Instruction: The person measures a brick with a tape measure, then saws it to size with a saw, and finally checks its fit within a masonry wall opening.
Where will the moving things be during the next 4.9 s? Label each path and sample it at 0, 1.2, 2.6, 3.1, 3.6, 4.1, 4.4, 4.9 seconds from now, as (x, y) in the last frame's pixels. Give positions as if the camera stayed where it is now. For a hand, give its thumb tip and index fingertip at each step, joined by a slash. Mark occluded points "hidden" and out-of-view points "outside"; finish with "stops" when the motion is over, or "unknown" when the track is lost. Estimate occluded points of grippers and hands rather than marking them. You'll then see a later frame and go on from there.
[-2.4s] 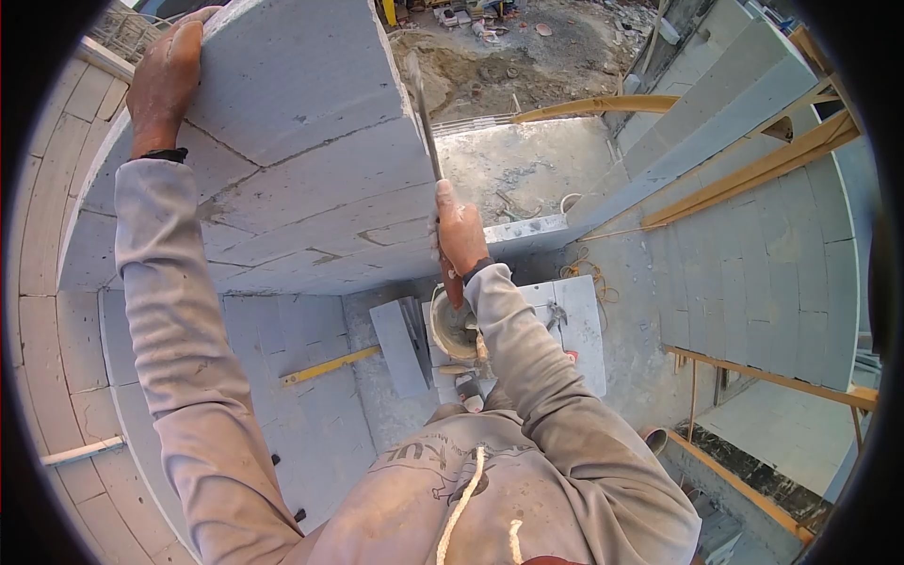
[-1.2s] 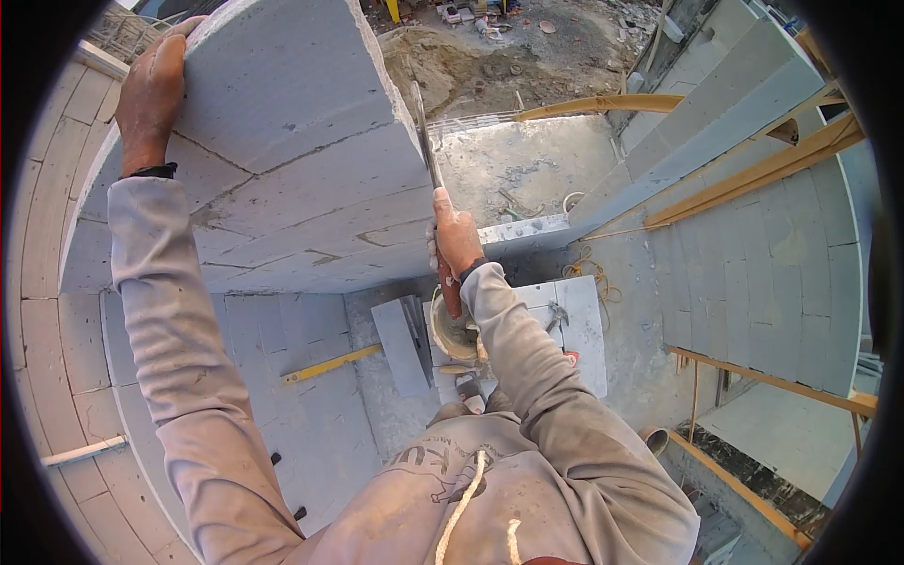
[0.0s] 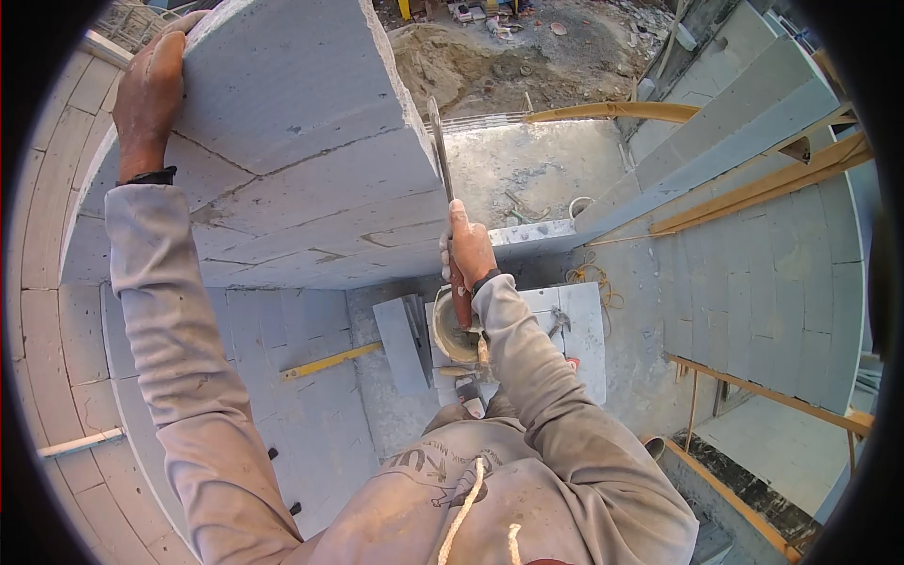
machete with wooden handle: (449, 191) (459, 169) (464, 188) (449, 213) (460, 195) (528, 251) (557, 392) (577, 343)
left hand: (181, 43)/(193, 32) (182, 43)/(189, 45) (187, 38)/(198, 25) (183, 39)/(195, 26) (181, 27)/(206, 5) (180, 37)/(188, 9) (352, 269)/(324, 247) (451, 304)/(445, 294)
right hand: (456, 195)/(446, 241) (469, 191)/(449, 236) (459, 211)/(445, 251) (455, 215)/(443, 256) (470, 218)/(451, 260) (535, 268)/(509, 300) (550, 395)/(551, 409) (567, 354)/(574, 362)

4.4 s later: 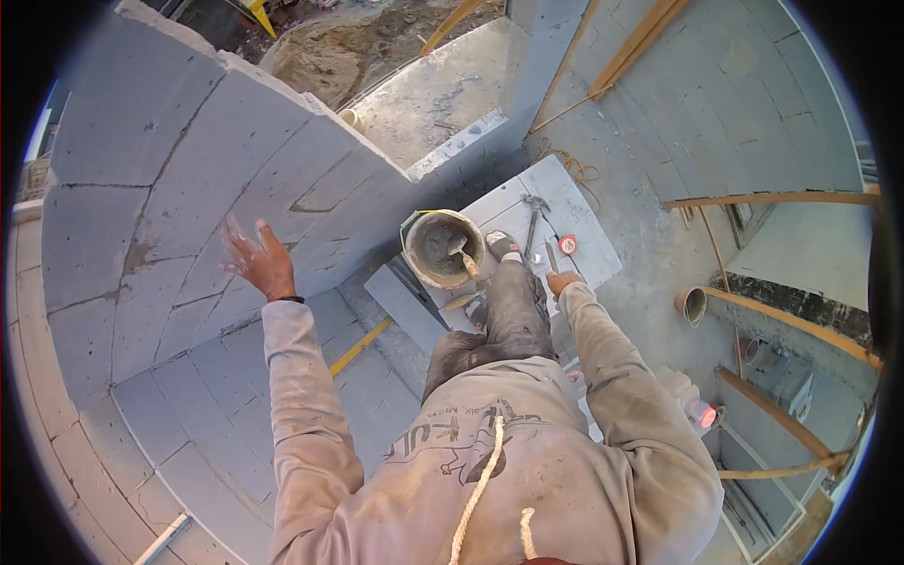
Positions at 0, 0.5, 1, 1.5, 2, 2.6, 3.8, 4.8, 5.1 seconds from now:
machete with wooden handle: (554, 264) (553, 209) (534, 207) stops
red tape measure: (568, 244) (568, 244) (563, 242) (564, 226) (440, 175) (383, 186) (301, 203) stops
left hand: (263, 223)/(231, 218) (407, 230)/(399, 225) (417, 227)/(407, 222) (433, 202)/(422, 195) (449, 180)/(442, 168) (389, 188)/(359, 181) (309, 196)/(281, 200) stops
right hand: (546, 270)/(558, 285) (552, 229)/(564, 234) (566, 230)/(574, 228) (561, 225)/(572, 217) (453, 185)/(443, 163) (497, 59)/(493, 59) (540, 10)/(539, 9) stops

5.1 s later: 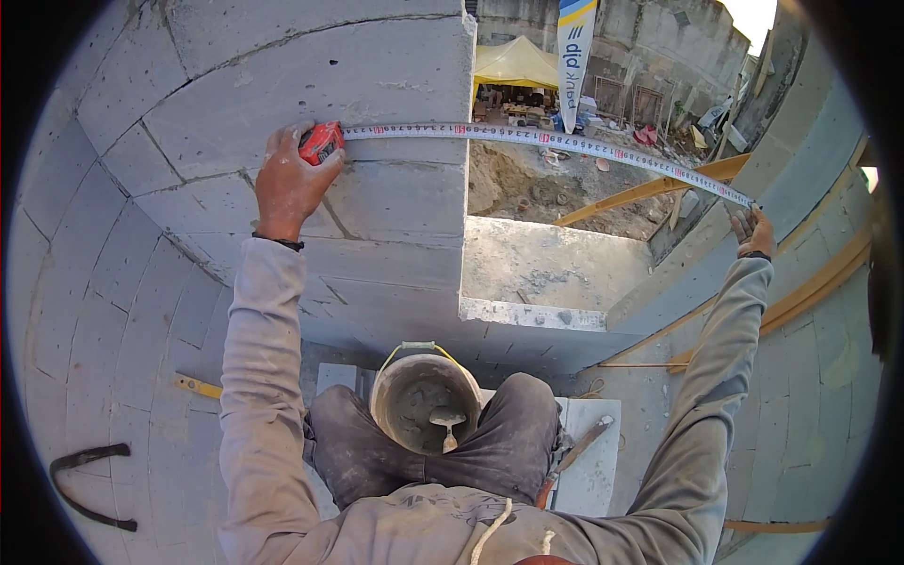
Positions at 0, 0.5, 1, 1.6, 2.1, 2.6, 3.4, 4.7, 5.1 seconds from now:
machete with wooden handle: (573, 453) (573, 453) (573, 453) (573, 453) (573, 453) (573, 453) (573, 456) (597, 510) (557, 543)
red tape measure: (321, 141) (328, 134) (328, 134) (376, 249) (437, 325) (606, 394) (564, 500) stops
mortar bucket with trowel inside: (425, 405) (425, 405) (425, 405) (425, 405) (425, 405) (434, 404) (412, 412) (523, 395) (610, 432)
left hand: (338, 152)/(306, 124) (344, 144)/(312, 116) (342, 148)/(314, 117) (389, 261)/(367, 232) (442, 330)/(434, 323) (431, 359)/(418, 337) (393, 378)/(383, 371) (485, 382)/(484, 379) (585, 416)/(584, 413)
right hand: (755, 205)/(749, 207) (756, 206)/(749, 207) (754, 208)/(747, 208) (640, 248)/(636, 252) (458, 365)/(473, 315) (593, 392)/(611, 388) (550, 463)/(567, 471) (573, 521)/(579, 525) (521, 555)/(529, 563)

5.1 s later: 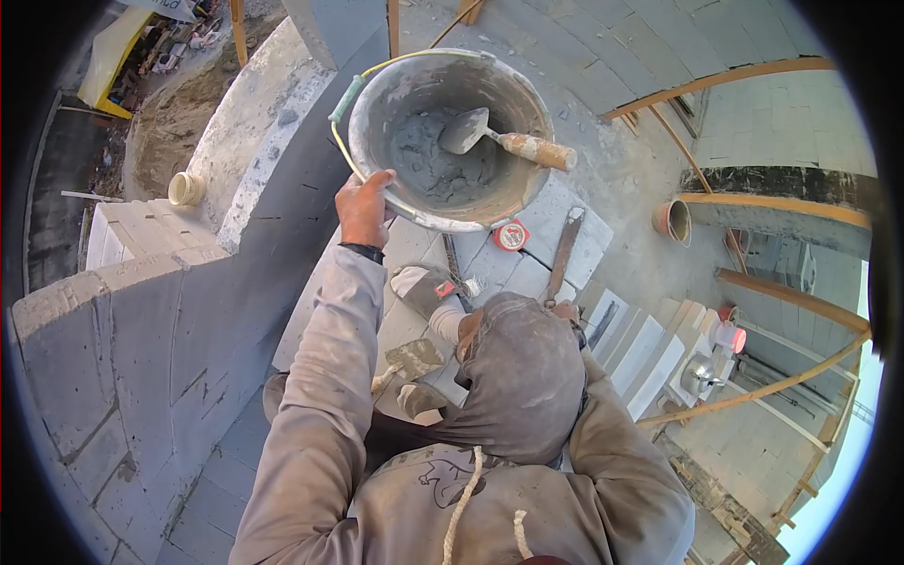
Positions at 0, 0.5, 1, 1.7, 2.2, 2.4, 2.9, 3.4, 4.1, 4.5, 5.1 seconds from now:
red tape measure: (511, 236) (503, 233) (371, 234) (231, 323) (219, 358) (216, 344) (216, 333) stops
mortar bucket with trowel inside: (448, 141) (527, 127) (491, 155) stops
left hand: (389, 173)/(387, 169) (490, 141)/(466, 147) (372, 219)/(370, 217) (227, 312)/(226, 311) (205, 337)/(208, 347) (204, 332)/(205, 338) (200, 323)/(203, 331) (204, 319)/(202, 330) (208, 327)/(204, 321) (213, 327)/(211, 329) (218, 323)/(217, 323)
right hand: (549, 309)/(565, 304) (496, 252)/(512, 215) (380, 239)/(376, 216) (330, 86)/(331, 85) (338, 50)/(340, 50) (342, 45)/(343, 46) (346, 45)/(348, 44) (348, 45)/(350, 44) (346, 46)/(348, 44) (348, 44)/(349, 45) (340, 54)/(341, 54)

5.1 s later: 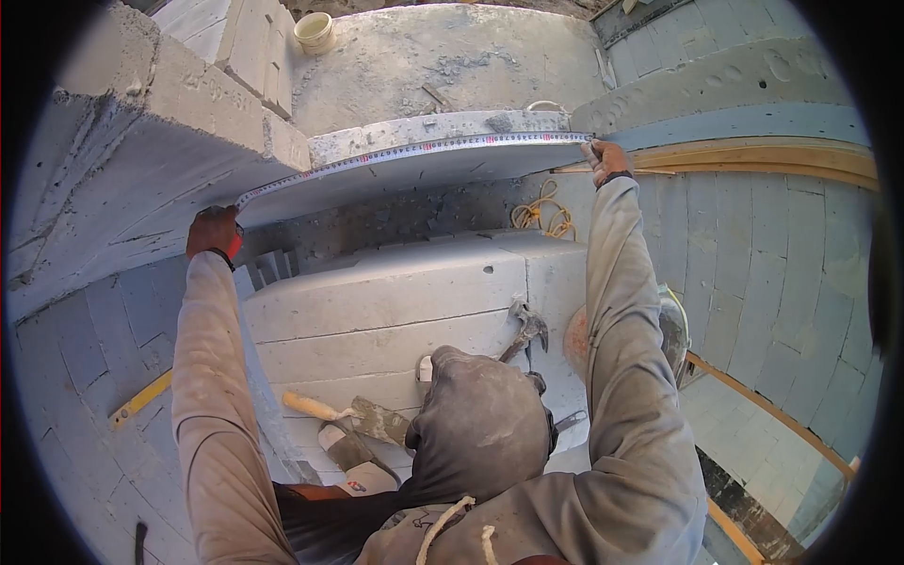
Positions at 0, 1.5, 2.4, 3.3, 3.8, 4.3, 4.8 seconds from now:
red tape measure: (232, 234) (242, 226) (246, 228) (246, 227) (249, 226) (248, 230) (243, 235)
right hand: (596, 140)/(595, 140) (576, 148)/(576, 149) (571, 146)/(568, 151) (506, 141)/(500, 149) (390, 167)/(398, 166) (328, 163)/(323, 155) (508, 162)/(518, 159)

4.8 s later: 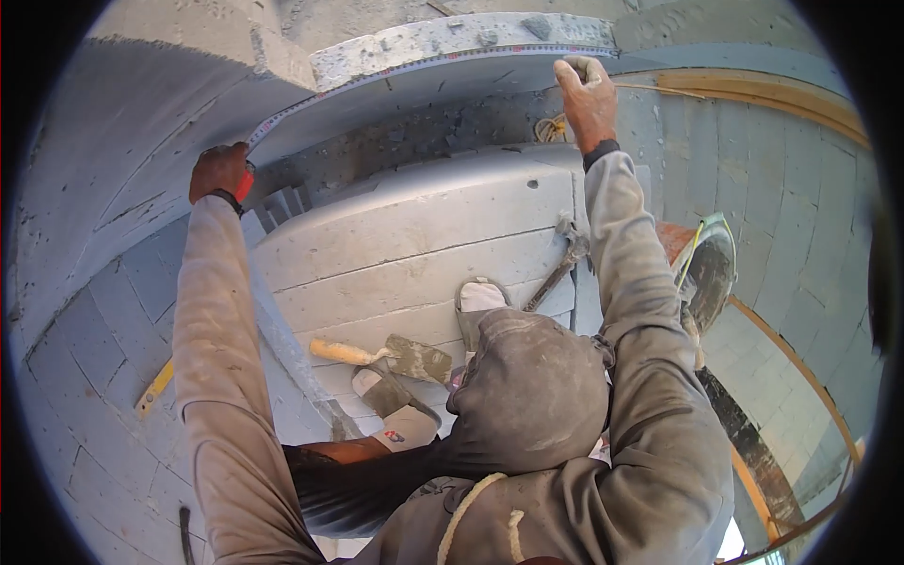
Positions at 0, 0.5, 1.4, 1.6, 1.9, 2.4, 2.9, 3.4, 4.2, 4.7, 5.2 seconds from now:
machete with wooden handle: hidden (591, 355) (591, 355) (591, 355) (600, 355) (613, 333) (552, 236) (420, 206) (408, 187) stops
red tape measure: (243, 177) (230, 172) (240, 165) (242, 161) (243, 164) (243, 160) stops
right hand: (559, 63)/(567, 62) (556, 309)/(559, 309) (541, 342)/(554, 340) (553, 352)/(566, 351) (563, 382)/(578, 380) (590, 404)/(609, 409) (506, 360)/(519, 351) (383, 274)/(398, 262) (366, 266)/(376, 261) (372, 260)/(380, 252) (371, 256)/(379, 249)

